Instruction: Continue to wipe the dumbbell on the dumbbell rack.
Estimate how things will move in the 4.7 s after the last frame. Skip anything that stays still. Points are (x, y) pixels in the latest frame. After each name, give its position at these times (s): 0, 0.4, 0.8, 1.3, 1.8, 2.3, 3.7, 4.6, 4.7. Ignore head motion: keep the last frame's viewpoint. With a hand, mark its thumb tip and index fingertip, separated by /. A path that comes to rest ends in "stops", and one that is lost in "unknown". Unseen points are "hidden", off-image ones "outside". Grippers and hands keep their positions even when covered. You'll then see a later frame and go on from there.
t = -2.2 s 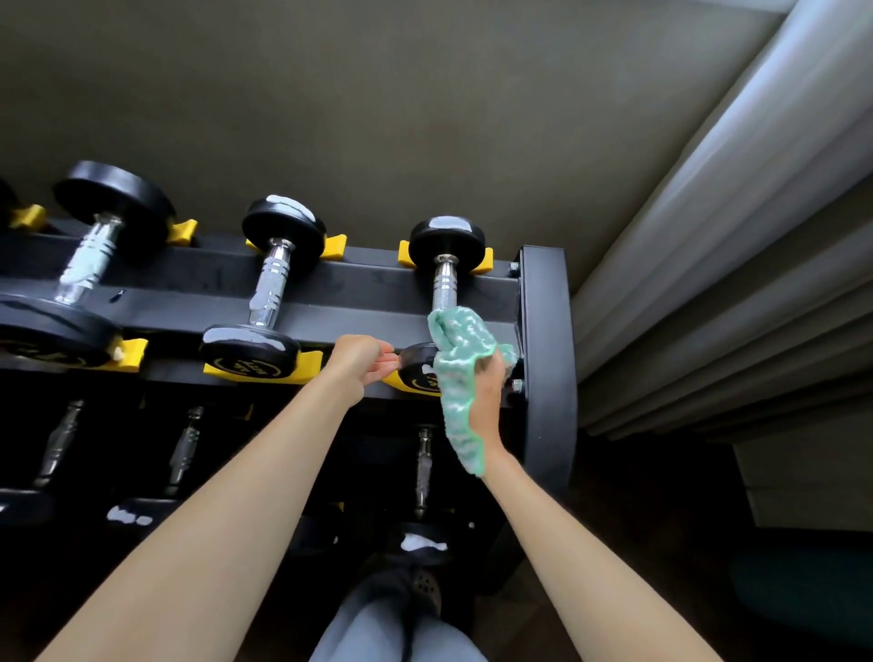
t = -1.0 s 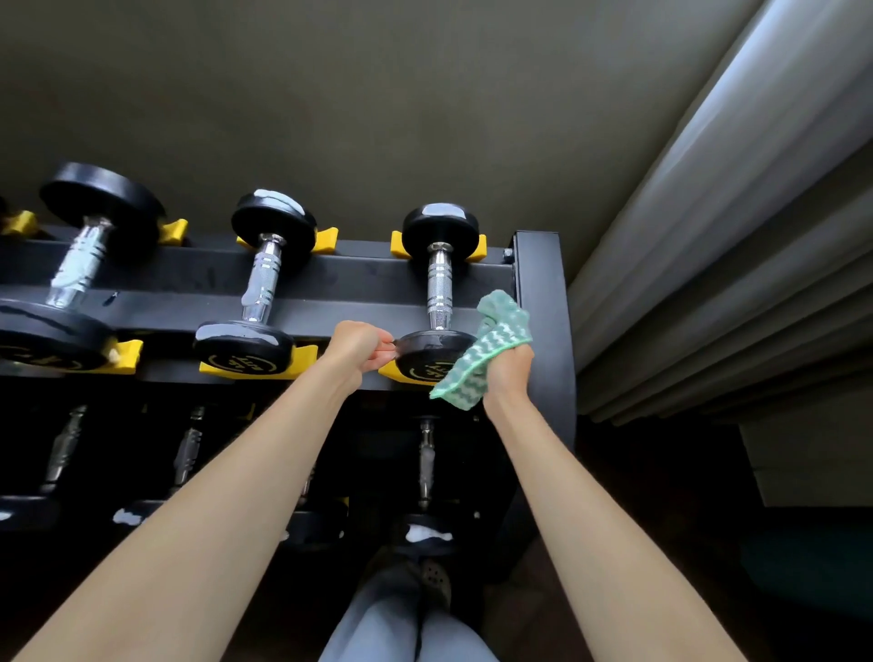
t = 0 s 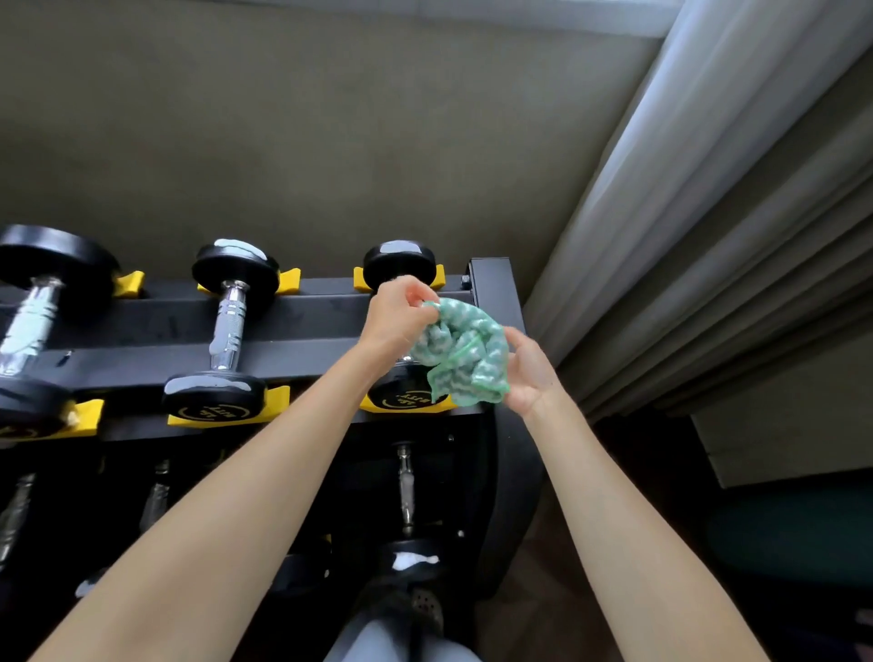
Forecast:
green and white striped cloth: (464, 351) (414, 299) (409, 300) (410, 319) (414, 343) (414, 342) (445, 378) (429, 300) (430, 294)
left hand: (431, 309)/(438, 304) (361, 275)/(363, 269) (374, 297)/(386, 297) (395, 317)/(393, 318) (400, 356)/(389, 355) (393, 359)/(397, 358) (408, 334)/(390, 348) (377, 216)/(417, 271) (401, 244)/(405, 273)
right hand: (481, 326)/(454, 331) (432, 303)/(446, 286) (429, 299)/(423, 299) (418, 319)/(427, 316) (424, 347)/(427, 340) (420, 340)/(406, 326) (462, 354)/(440, 355) (488, 252)/(446, 248) (491, 254)/(447, 252)

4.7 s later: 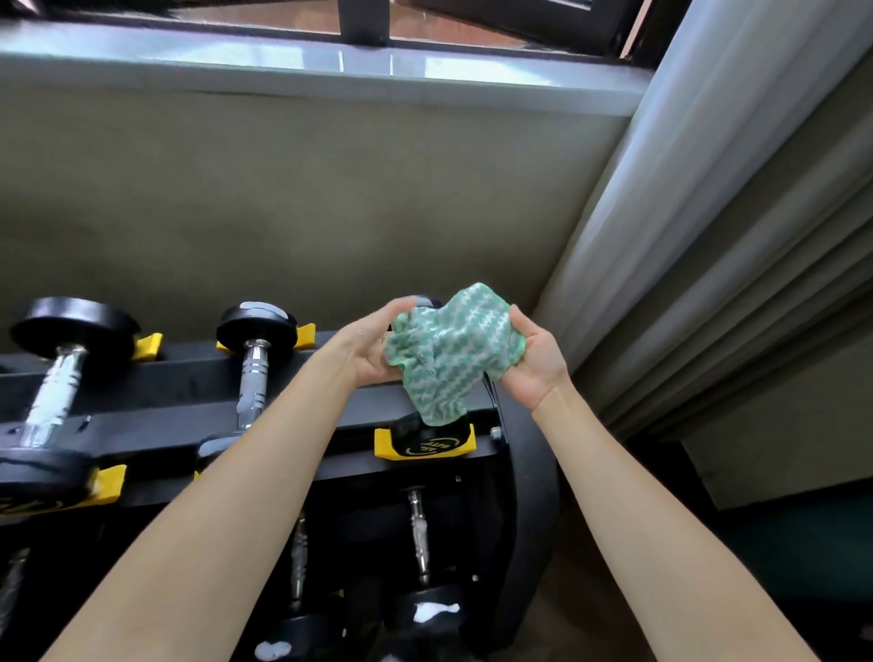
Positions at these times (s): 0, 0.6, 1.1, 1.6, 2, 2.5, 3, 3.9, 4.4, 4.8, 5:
green and white striped cloth: (453, 348) (446, 346) (454, 337) (512, 351) (476, 323) (439, 315) (412, 304) (442, 307) (437, 302) (425, 316) (435, 317)
left hand: (426, 305)/(429, 330) (366, 307)/(402, 306) (433, 333)/(403, 331) (510, 324)/(505, 340) (376, 330)/(357, 309) (391, 332)/(382, 314) (395, 329)/(385, 314) stops
right hand: (505, 310)/(467, 309) (493, 321)/(485, 305) (502, 314)/(497, 317) (510, 312)/(481, 313) (491, 294)/(467, 296) (440, 303)/(424, 301) (393, 301)/(400, 281) (443, 310)/(433, 294) (442, 311)/(433, 292) (415, 327)/(416, 290) (444, 327)/(435, 292)

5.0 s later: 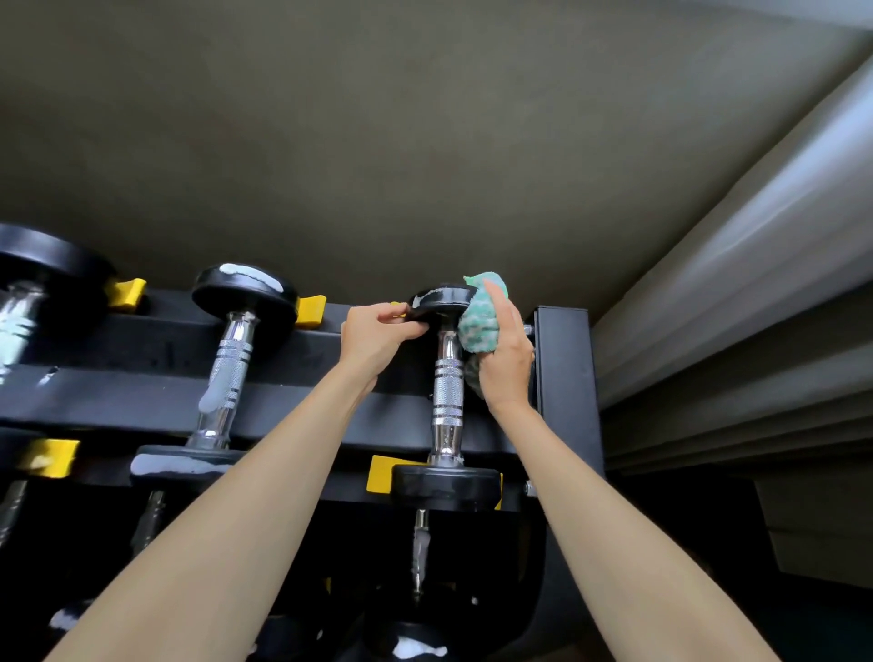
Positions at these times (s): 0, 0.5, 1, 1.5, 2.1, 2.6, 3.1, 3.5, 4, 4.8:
green and white striped cloth: (480, 318) (478, 314) (427, 299) (457, 306) (486, 314) (518, 357) (511, 359) (545, 365) (531, 360) (437, 362)
left hand: (426, 326)/(408, 306) (401, 347)/(402, 318) (386, 359)/(392, 335) (455, 405)/(450, 405) (458, 403)/(451, 396) (422, 354)/(420, 374) (473, 305)/(489, 323) (514, 372)/(550, 362) (379, 306)/(412, 296) (383, 356)/(389, 354)
right hand: (489, 334)/(486, 283) (474, 317)/(475, 285) (415, 299)/(405, 295) (432, 334)/(415, 332) (502, 340)/(489, 288) (549, 321)/(526, 311) (559, 337)/(522, 306) (547, 345)/(507, 333) (552, 336)/(538, 331) (446, 371)/(442, 354)

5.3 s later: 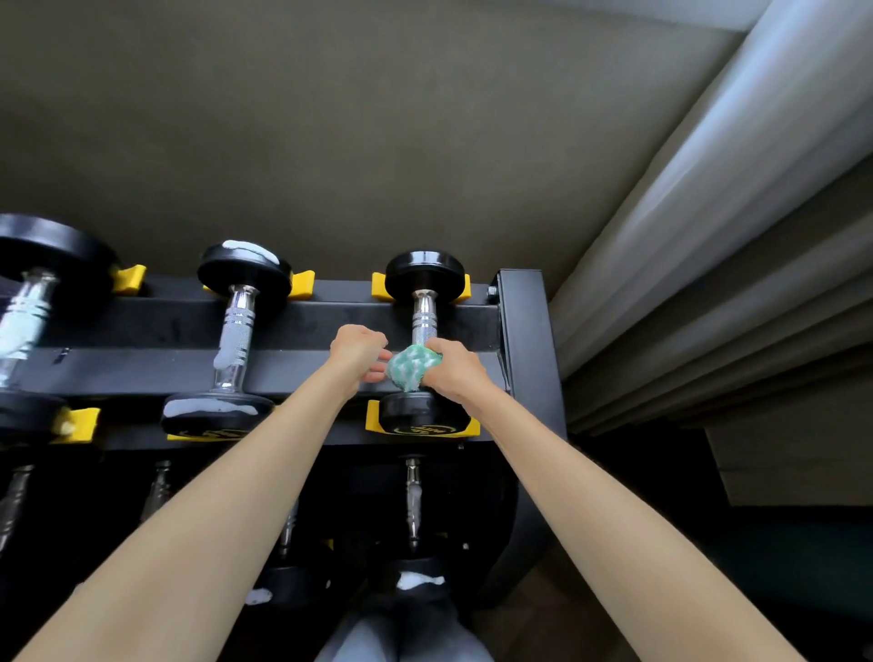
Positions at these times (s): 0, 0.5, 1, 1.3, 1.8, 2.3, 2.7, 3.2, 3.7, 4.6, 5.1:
green and white striped cloth: (413, 366) (432, 366) (426, 367) (391, 417) (440, 453) (481, 393) (338, 349) (166, 337) (242, 306) (241, 321) (230, 354)
left hand: (381, 342)/(387, 343) (391, 352)/(387, 352) (365, 341)/(370, 346) (365, 349)/(372, 353) (373, 365)/(383, 367) (395, 339)/(405, 355) (303, 326)/(304, 359) (117, 285)/(114, 305) (190, 283)/(198, 257) (226, 301)/(227, 309) (209, 348)/(208, 358)
right hand: (414, 371)/(414, 362) (427, 374)/(434, 362) (423, 377)/(419, 361) (418, 432)/(399, 405) (452, 494)/(441, 472) (487, 379)/(468, 368) (372, 330)/(348, 316) (203, 398)/(206, 328) (286, 306)/(290, 294) (246, 307)/(252, 328) (257, 347)/(262, 360)

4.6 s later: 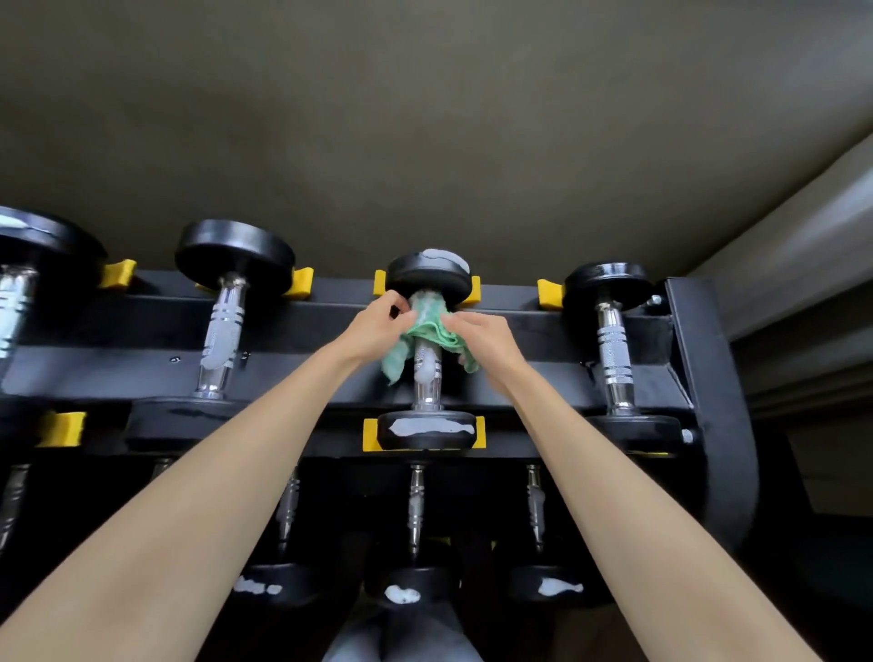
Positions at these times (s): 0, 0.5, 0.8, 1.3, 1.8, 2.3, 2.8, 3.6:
green and white striped cloth: (430, 332) (428, 367) (430, 389) (442, 343) (470, 343) (501, 347) (496, 427) (384, 415)
left hand: (417, 310)/(411, 318) (410, 360)/(412, 372) (404, 388)/(404, 404) (402, 343)/(395, 342) (468, 360)/(471, 306) (435, 331)/(409, 308) (374, 401)/(375, 388) (313, 432)/(325, 404)
right hand: (440, 318)/(440, 338) (453, 360)/(456, 373) (461, 372)/(469, 385) (481, 354)/(484, 356) (507, 314)/(446, 319) (512, 331)/(505, 329) (490, 417)/(501, 420) (378, 430)/(403, 405)

